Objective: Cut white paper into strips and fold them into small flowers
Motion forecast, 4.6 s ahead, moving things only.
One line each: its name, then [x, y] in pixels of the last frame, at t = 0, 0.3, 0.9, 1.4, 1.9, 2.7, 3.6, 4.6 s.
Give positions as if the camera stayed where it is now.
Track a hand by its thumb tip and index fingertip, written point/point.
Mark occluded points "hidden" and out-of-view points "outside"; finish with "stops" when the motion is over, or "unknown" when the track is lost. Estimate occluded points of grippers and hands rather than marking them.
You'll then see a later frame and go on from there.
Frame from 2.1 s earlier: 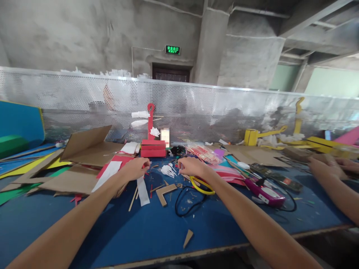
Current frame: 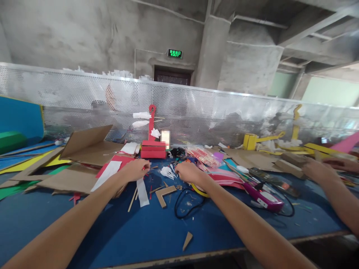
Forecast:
small white paper strip: hidden hidden hidden [179, 176] [173, 163] [166, 162] [180, 172] hidden
thin red stick: [151, 168] [151, 168] [145, 169] [151, 167] [151, 168] [162, 162] [144, 171] hidden
left hand: [148, 169]/[148, 171] [148, 169]/[148, 171] [139, 161]/[141, 160] [150, 169]/[151, 168] [150, 168]/[149, 167] [165, 164]/[165, 163] [144, 168]/[145, 165] unknown
right hand: [182, 174]/[177, 175] [182, 171]/[174, 172] [188, 183]/[190, 182] [188, 183]/[188, 178] [174, 167]/[177, 173] [171, 165]/[165, 165] [182, 178]/[175, 168] [179, 174]/[175, 166]

